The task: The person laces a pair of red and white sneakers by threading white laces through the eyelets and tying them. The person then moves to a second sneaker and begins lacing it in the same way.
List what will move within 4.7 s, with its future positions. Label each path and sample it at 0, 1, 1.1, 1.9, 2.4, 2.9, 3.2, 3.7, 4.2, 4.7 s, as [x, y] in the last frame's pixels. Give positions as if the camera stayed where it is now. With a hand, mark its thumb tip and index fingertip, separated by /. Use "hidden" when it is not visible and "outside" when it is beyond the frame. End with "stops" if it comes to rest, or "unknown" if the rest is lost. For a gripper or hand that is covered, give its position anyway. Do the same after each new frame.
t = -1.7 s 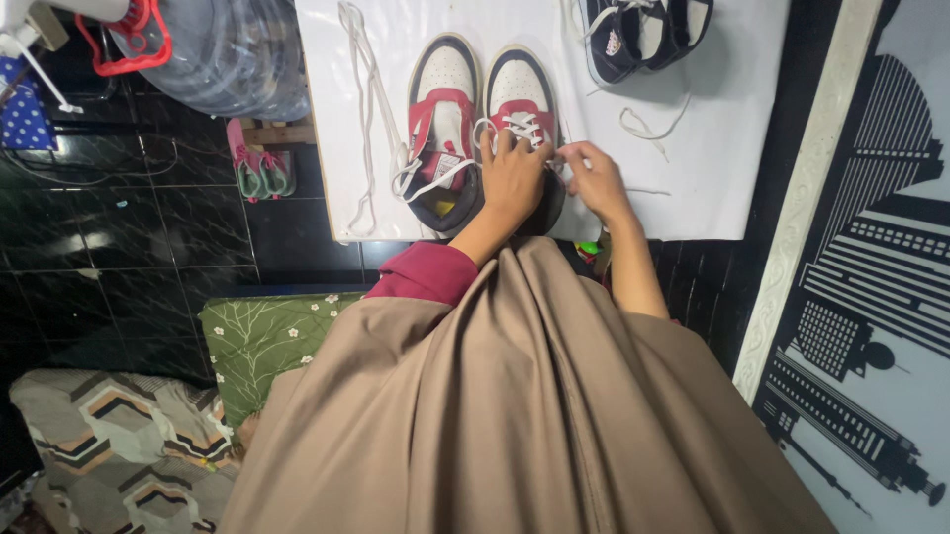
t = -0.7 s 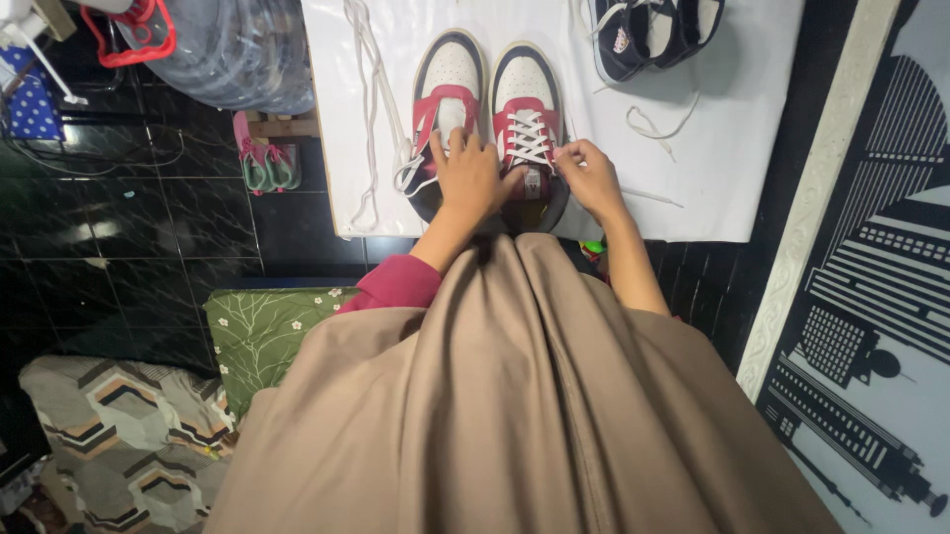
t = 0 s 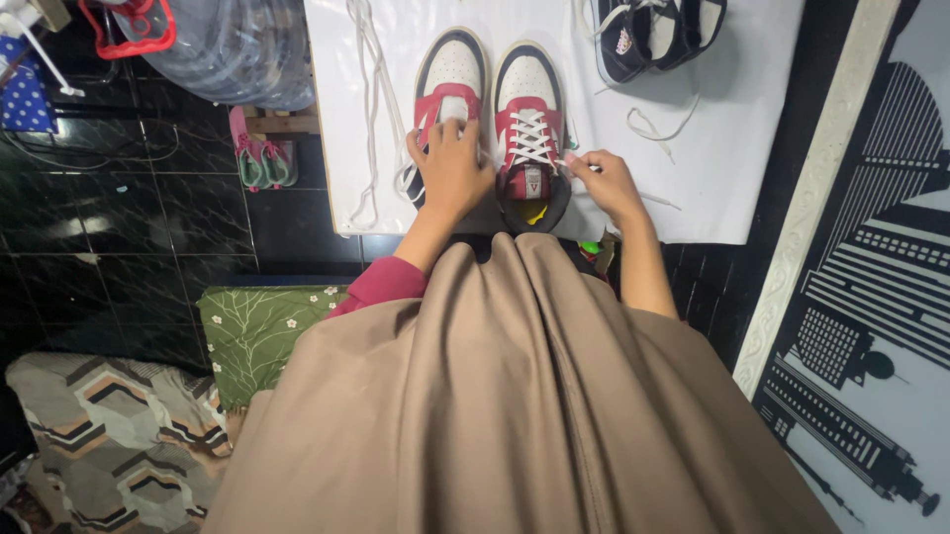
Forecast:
left hand: [481, 154]/[476, 129] [561, 172]/[544, 141] [553, 156]/[543, 128] [501, 135]/[496, 134] [512, 142]/[504, 85] [508, 165]/[504, 120] [503, 150]/[494, 130] [486, 167]/[465, 164] [477, 171]/[470, 155] [479, 174]/[475, 173]
right hand: [569, 160]/[572, 175] [545, 138]/[520, 108] [537, 142]/[521, 101] [584, 152]/[594, 133] [513, 174]/[514, 147] [528, 174]/[520, 141] [528, 154]/[527, 144] [519, 173]/[518, 165] [518, 169]/[516, 162] [500, 175]/[505, 163]

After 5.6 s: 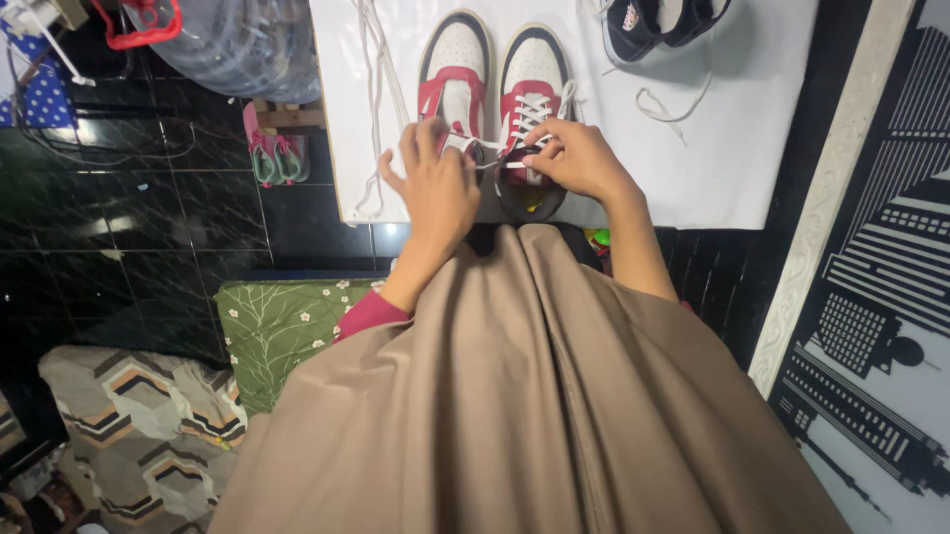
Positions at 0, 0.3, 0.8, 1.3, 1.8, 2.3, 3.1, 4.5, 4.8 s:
left hand: [467, 166]/[459, 170] [398, 173]/[395, 177] [496, 155]/[491, 152] [403, 132]/[407, 138] [493, 156]/[493, 153] [458, 155]/[450, 159] [512, 163]/[500, 159] [491, 165]/[480, 169] [468, 177]/[462, 180]
right hand: [528, 162]/[530, 145] [541, 133]/[547, 116] [553, 167]/[589, 132] [562, 168]/[589, 132] [595, 138]/[594, 121] [585, 131]/[580, 120] [546, 162]/[544, 142] [544, 145]/[539, 127] [538, 180]/[562, 153]

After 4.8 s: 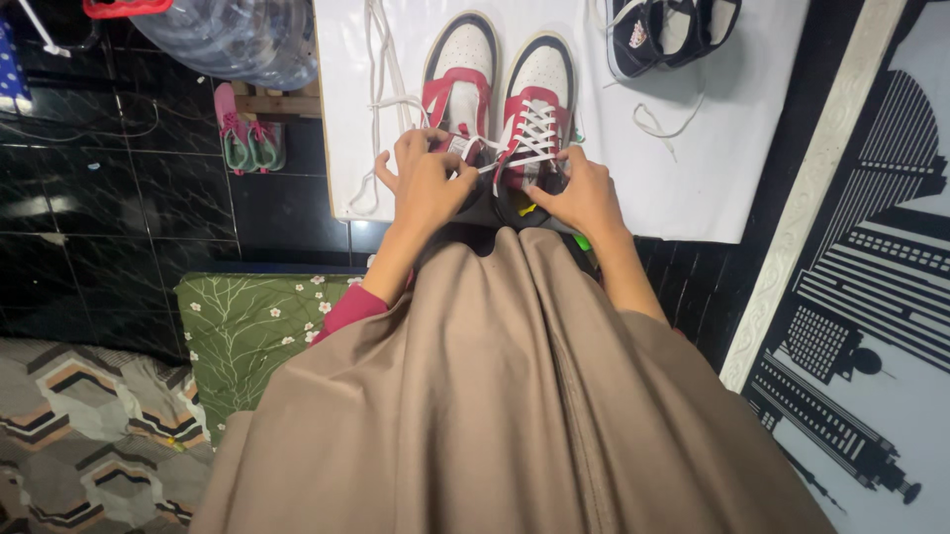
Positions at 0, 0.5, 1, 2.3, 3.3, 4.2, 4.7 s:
white shoelace: [531, 139] [531, 136] [506, 130] [507, 121] [540, 126] [532, 128] [530, 128]
left hand: [470, 180]/[463, 182] [473, 173]/[454, 175] [482, 130]/[459, 140] [449, 85]/[437, 74] [548, 113]/[534, 126] [551, 162]/[538, 159] [555, 159]/[540, 160]
right hand: [537, 187]/[561, 162] [557, 167]/[563, 142] [492, 128]/[490, 140] [561, 96]/[547, 103] [561, 116]/[562, 103] [572, 164]/[579, 154] [570, 163]/[577, 152]

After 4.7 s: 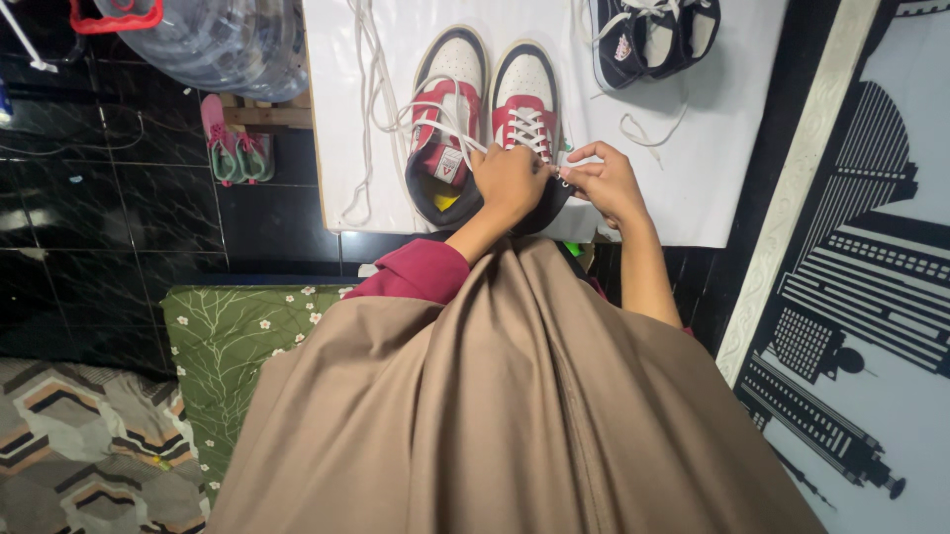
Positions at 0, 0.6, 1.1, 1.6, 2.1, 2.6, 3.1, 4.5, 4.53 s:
left hand: [551, 168]/[535, 169] [547, 169]/[541, 161] [532, 168]/[542, 156] [502, 166]/[520, 124] [514, 181]/[488, 131] [511, 178]/[485, 161] [488, 166]/[480, 160] [511, 126]/[498, 122] [512, 128]/[500, 121]
right hand: [565, 171]/[572, 161] [566, 173]/[573, 162] [667, 202]/[669, 186] [566, 175]/[568, 179] [608, 181]/[611, 179] [597, 182]/[601, 184] [611, 186]/[608, 190] [602, 133]/[588, 153] [596, 133]/[581, 149]

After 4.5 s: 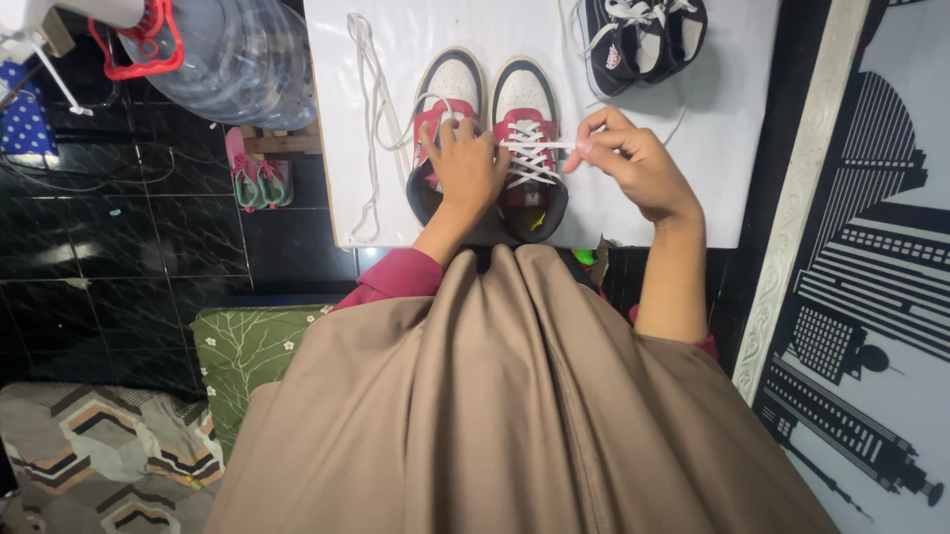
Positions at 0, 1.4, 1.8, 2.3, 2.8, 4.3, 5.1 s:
left hand: [504, 148]/[493, 142] [501, 189]/[484, 178] [491, 205]/[483, 204] [485, 211]/[484, 203] [485, 206]/[487, 193] [474, 197]/[462, 206] [487, 198]/[482, 191]
right hand: [579, 149]/[567, 164] [569, 152]/[558, 140] [509, 204]/[513, 201] [508, 203]/[512, 207] [502, 200]/[506, 199] [508, 185]/[506, 177] [542, 156]/[542, 148]

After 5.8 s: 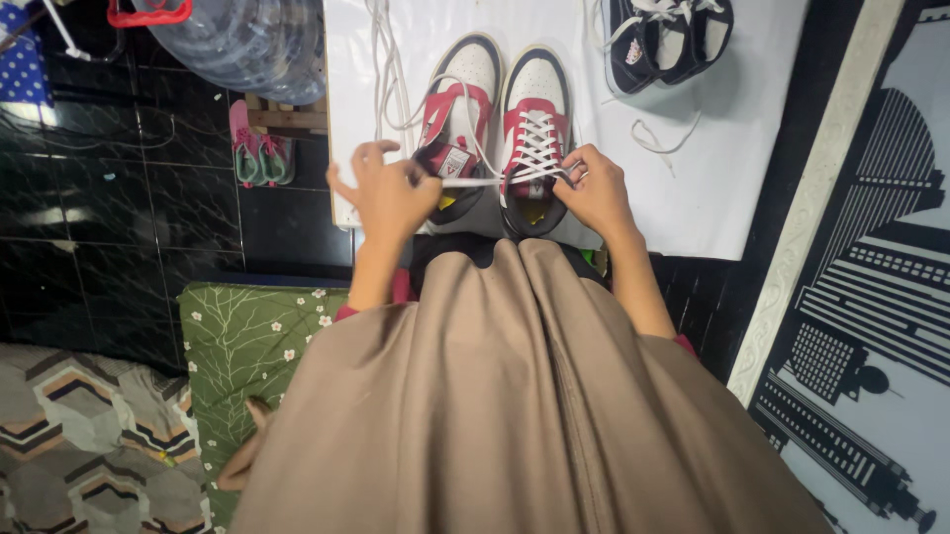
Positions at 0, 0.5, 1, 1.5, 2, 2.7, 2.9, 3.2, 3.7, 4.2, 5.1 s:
white shoelace: [531, 154] [532, 151] [519, 130] [530, 126] [527, 136] [529, 164] [542, 157] [529, 139] stops
left hand: [427, 186]/[419, 180] [498, 191]/[485, 188] [471, 140]/[463, 134] [515, 126]/[511, 107] [472, 101]/[466, 92] [578, 123]/[578, 125] [563, 132]/[562, 123] [545, 180]/[538, 176] [542, 187]/[541, 187] [552, 188]/[538, 184] [551, 180]/[544, 181]
right hand: [558, 184]/[569, 166] [558, 183]/[564, 163] [483, 157]/[481, 152] [547, 87]/[540, 79] [617, 127]/[618, 120] [531, 153]/[542, 137] [553, 175]/[569, 155] [565, 193]/[575, 172] stops

